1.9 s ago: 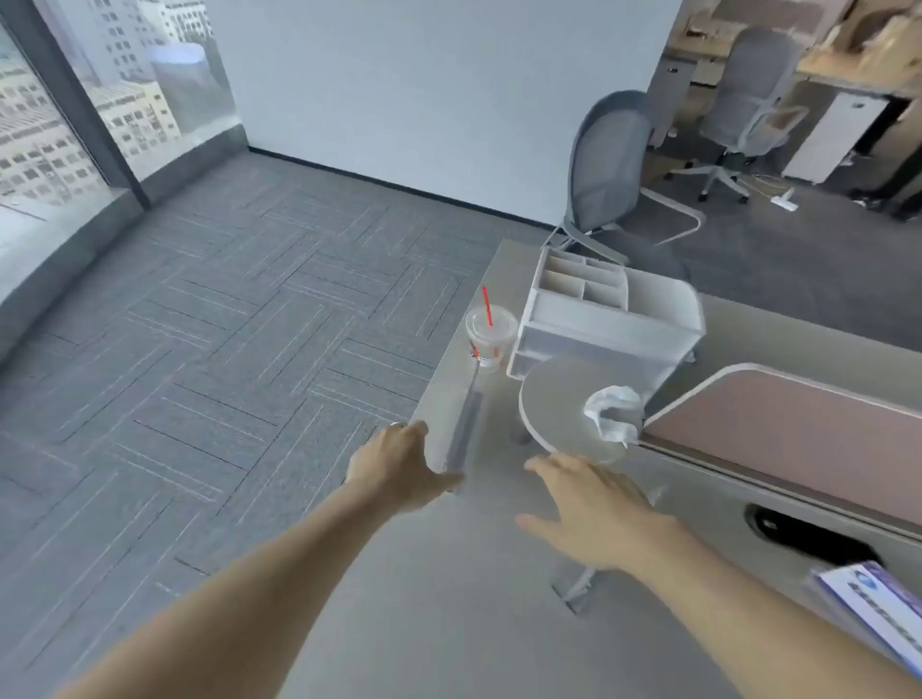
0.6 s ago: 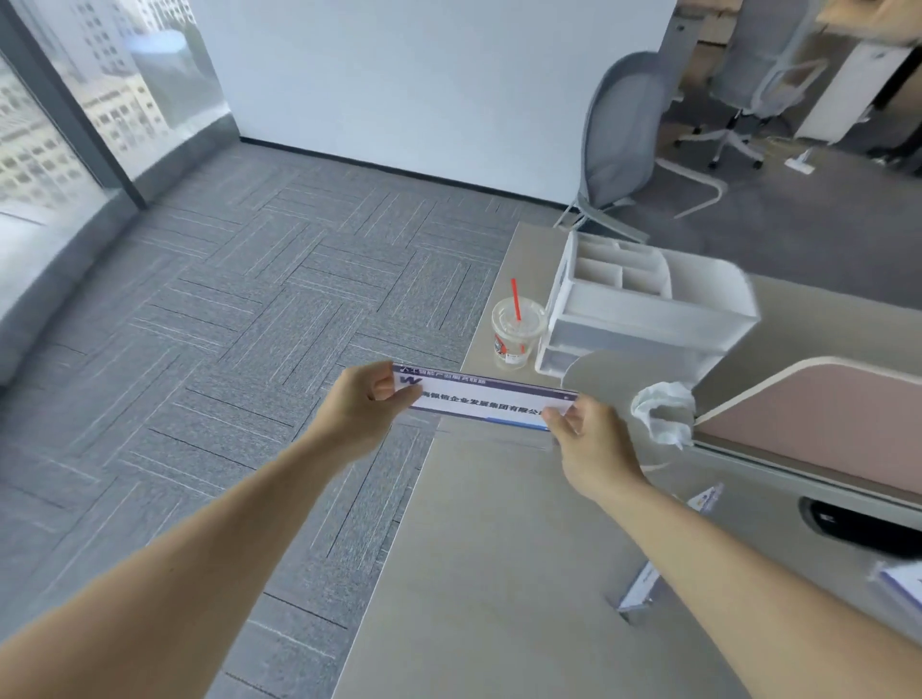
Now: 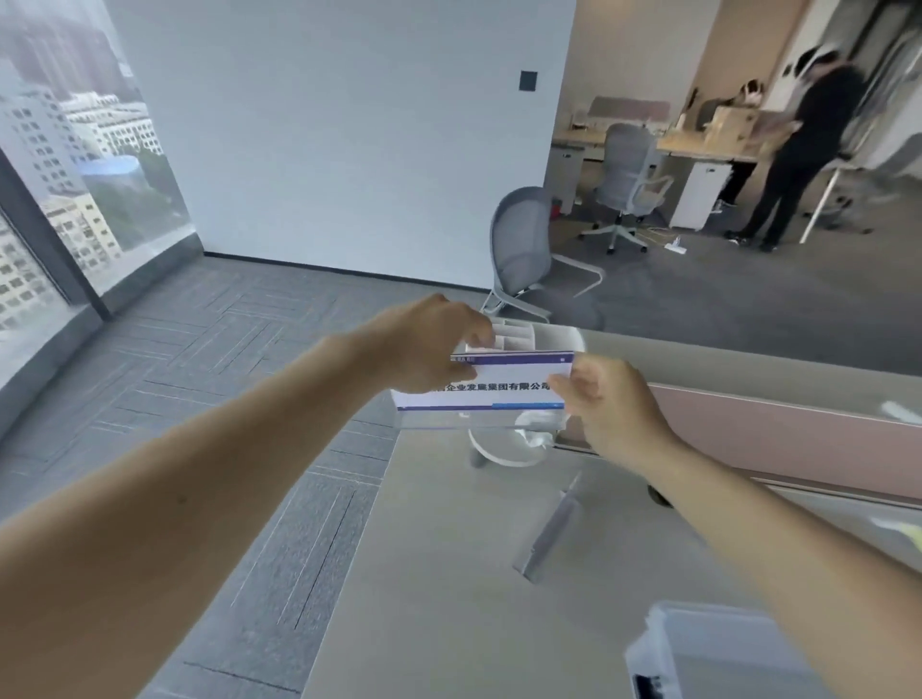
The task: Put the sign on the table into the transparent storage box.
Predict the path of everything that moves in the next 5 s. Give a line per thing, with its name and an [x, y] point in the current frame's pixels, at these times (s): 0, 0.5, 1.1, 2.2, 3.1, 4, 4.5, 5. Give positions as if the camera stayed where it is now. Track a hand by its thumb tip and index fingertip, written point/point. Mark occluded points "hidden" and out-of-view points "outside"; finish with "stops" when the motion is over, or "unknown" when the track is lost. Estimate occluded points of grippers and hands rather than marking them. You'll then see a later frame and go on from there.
acrylic name sign with purple W logo: [483, 388] [850, 479] outside outside hidden hidden hidden hidden
acrylic name sign with short text: [550, 530] [550, 530] [550, 530] [550, 530] [550, 530] [549, 523] [566, 494] [760, 483]
left hand: [474, 373]/[487, 346] [799, 432]/[793, 443] outside outside [612, 572]/[582, 561] [504, 521]/[512, 522] [528, 492]/[529, 492] [751, 462]/[738, 453]
right hand: [554, 377]/[552, 388] [834, 459]/[797, 464] outside outside [842, 597]/[855, 602] [591, 511]/[583, 506] [614, 485]/[610, 486] [808, 473]/[799, 461]

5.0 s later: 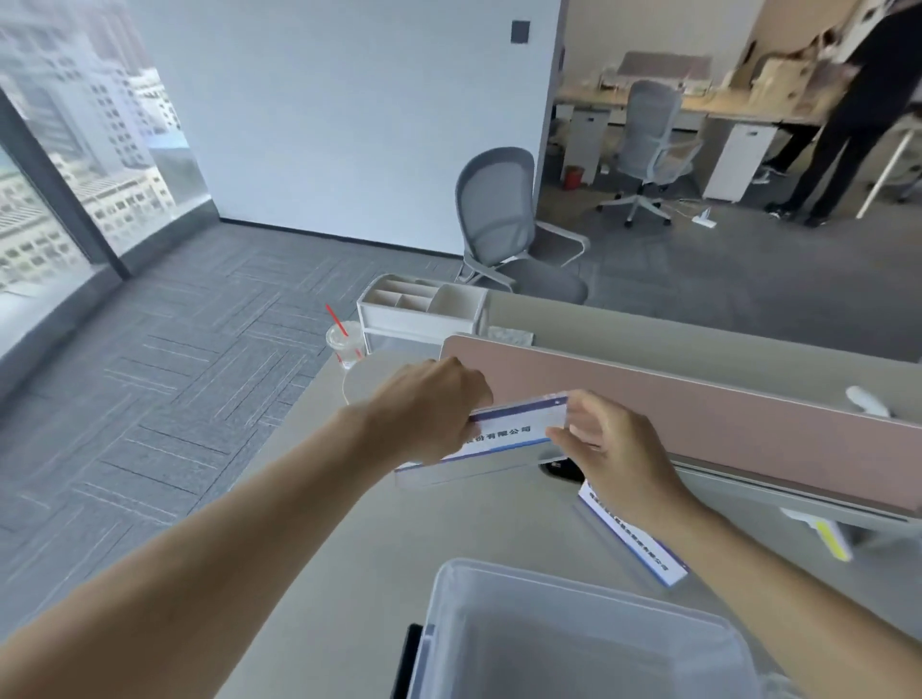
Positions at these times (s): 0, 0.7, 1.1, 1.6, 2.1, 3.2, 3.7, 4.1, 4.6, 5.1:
acrylic name sign with short text: [487, 437] [500, 695] [485, 677] [479, 675] [471, 661] [460, 653] [442, 693] stops
acrylic name sign with round blue logo: [631, 536] [631, 536] [631, 536] [631, 536] [631, 536] [631, 536] [631, 536] [631, 536] [634, 535] [647, 485]
left hand: [479, 414]/[474, 405] outside outside outside outside outside [622, 491]/[610, 445] [573, 500]/[569, 469] [596, 503]/[601, 499] [604, 462]/[602, 463]
right hand: [552, 432]/[551, 419] outside outside outside outside outside [829, 569]/[814, 536] [745, 587]/[753, 558] [688, 563]/[689, 560] [725, 494]/[732, 509]

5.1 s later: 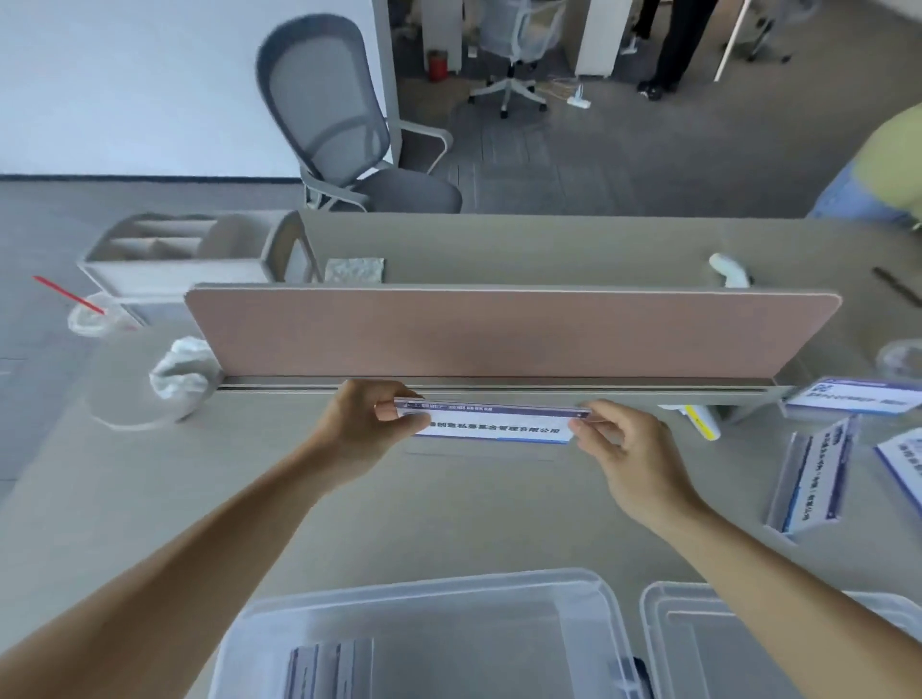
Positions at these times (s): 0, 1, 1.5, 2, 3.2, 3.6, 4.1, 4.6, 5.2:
acrylic name sign with round blue logo: [493, 425] outside outside outside outside outside outside stops
left hand: [424, 416]/[421, 420] outside outside outside outside outside [593, 672]/[504, 525] outside/[800, 434] outside/[873, 495]
right hand: [571, 421]/[582, 438] outside outside outside outside outside outside/[797, 612] outside outside

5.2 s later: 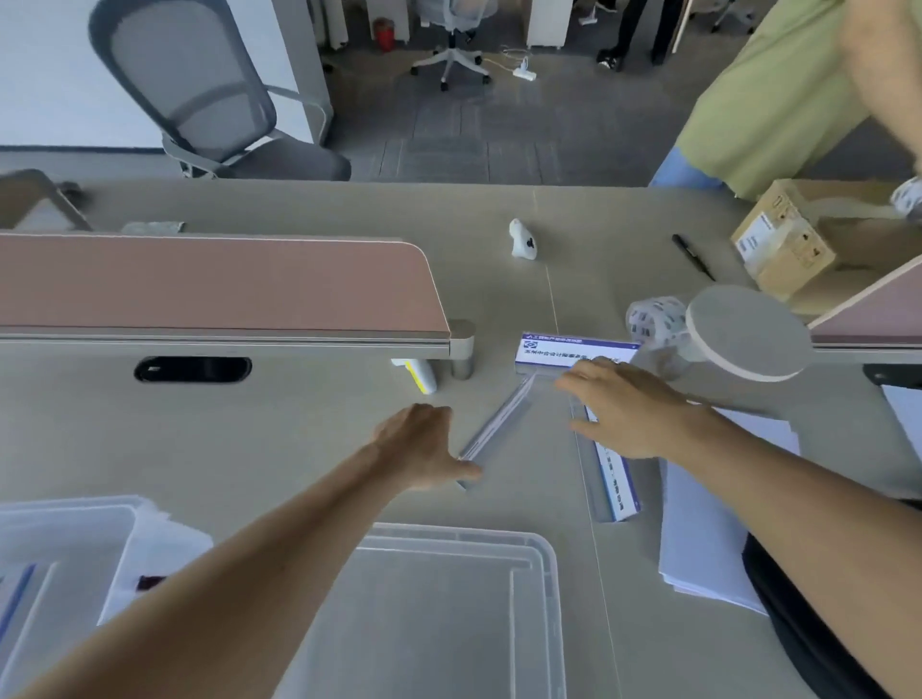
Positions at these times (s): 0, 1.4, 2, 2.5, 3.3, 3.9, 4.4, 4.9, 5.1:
acrylic name sign with consulting company text: [496, 425] [429, 243] [43, 380] outside [7, 628] outside outside stops
left hand: [478, 469]/[444, 437] [314, 196]/[288, 152] outside outside outside outside outside outside outside
right hand: [568, 418]/[563, 388] [549, 222]/[541, 229] [129, 356]/[161, 296] outside outside outside outside/[77, 693] outside [14, 398]/[70, 353]

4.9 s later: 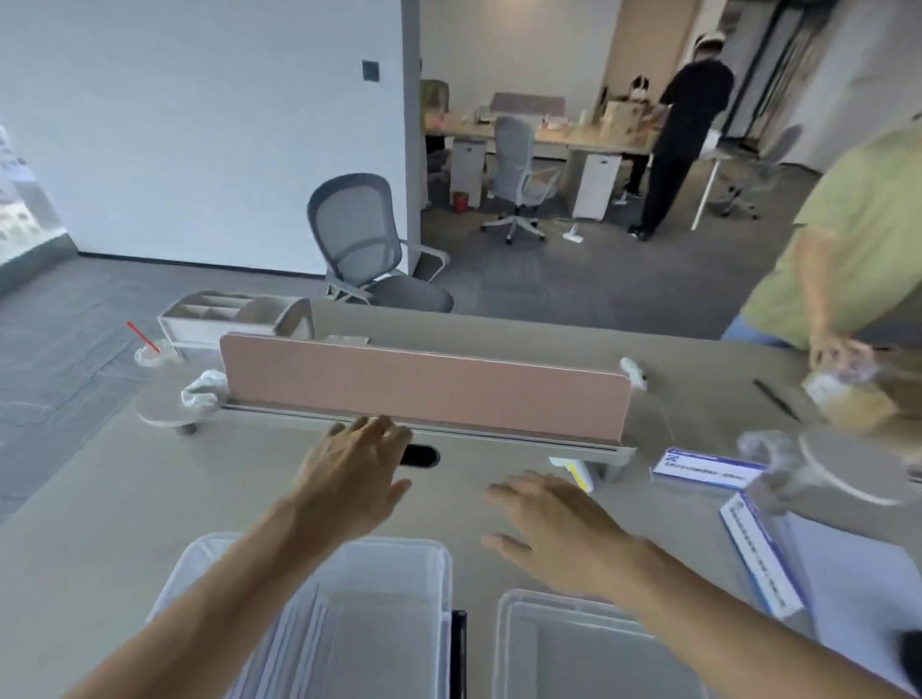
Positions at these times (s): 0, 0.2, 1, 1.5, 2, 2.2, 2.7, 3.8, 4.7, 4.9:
acrylic name sign with Beijing company text: [759, 555] [759, 555] [759, 555] [759, 555] [760, 541] [756, 537] [839, 451] [491, 580] [349, 646] [349, 645]
left hand: [419, 478]/[414, 435] [545, 424]/[536, 378] [889, 460]/[882, 428] [754, 510]/[781, 499] [720, 527]/[715, 522] [712, 524]/[713, 521] [776, 433]/[773, 426] [457, 529]/[454, 529] [350, 656]/[339, 669] [357, 660]/[344, 658]
right hand: [484, 531]/[484, 499] [626, 444]/[631, 426] outside [806, 560]/[824, 548] [806, 557]/[798, 547] [803, 552]/[799, 549] [877, 463]/[877, 470] [569, 560]/[547, 523] outside outside

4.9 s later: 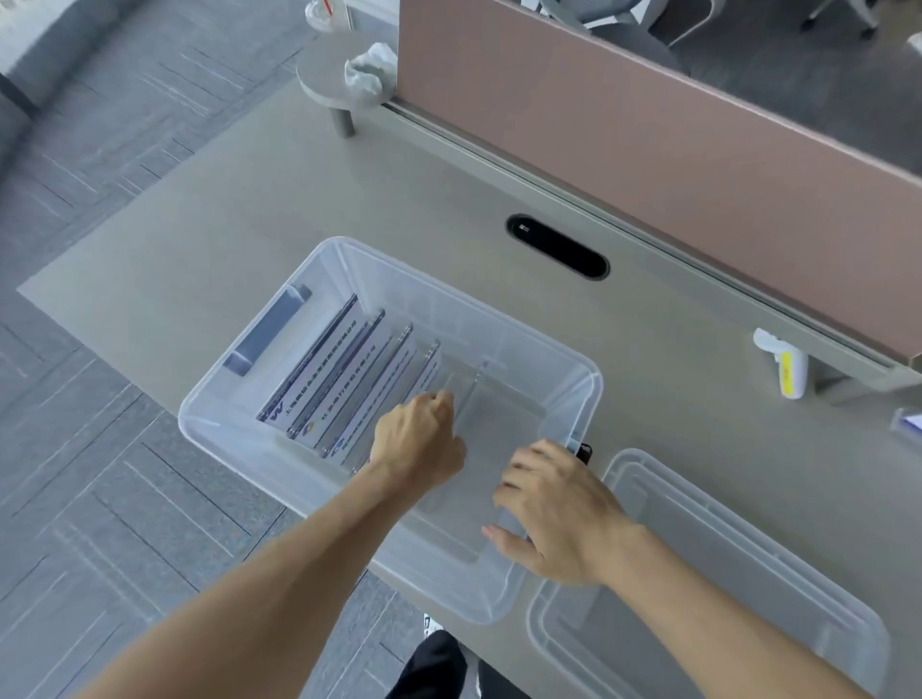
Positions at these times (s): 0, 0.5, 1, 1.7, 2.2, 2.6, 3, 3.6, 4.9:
acrylic name sign with Beijing company text: [454, 415] [440, 404] [408, 464] stops
acrylic name sign with blue square logo: [909, 424] [909, 424] [909, 424] [909, 424] [909, 424] [909, 424] outside outside [473, 380]
left hand: [454, 430]/[442, 421] [415, 422]/[424, 424] [541, 361]/[521, 327] outside outside outside outside outside [503, 371]/[474, 387]
right hand: [485, 521]/[522, 515] [485, 523]/[523, 515] [568, 479]/[565, 441] outside outside outside outside outside [633, 510]/[628, 448]

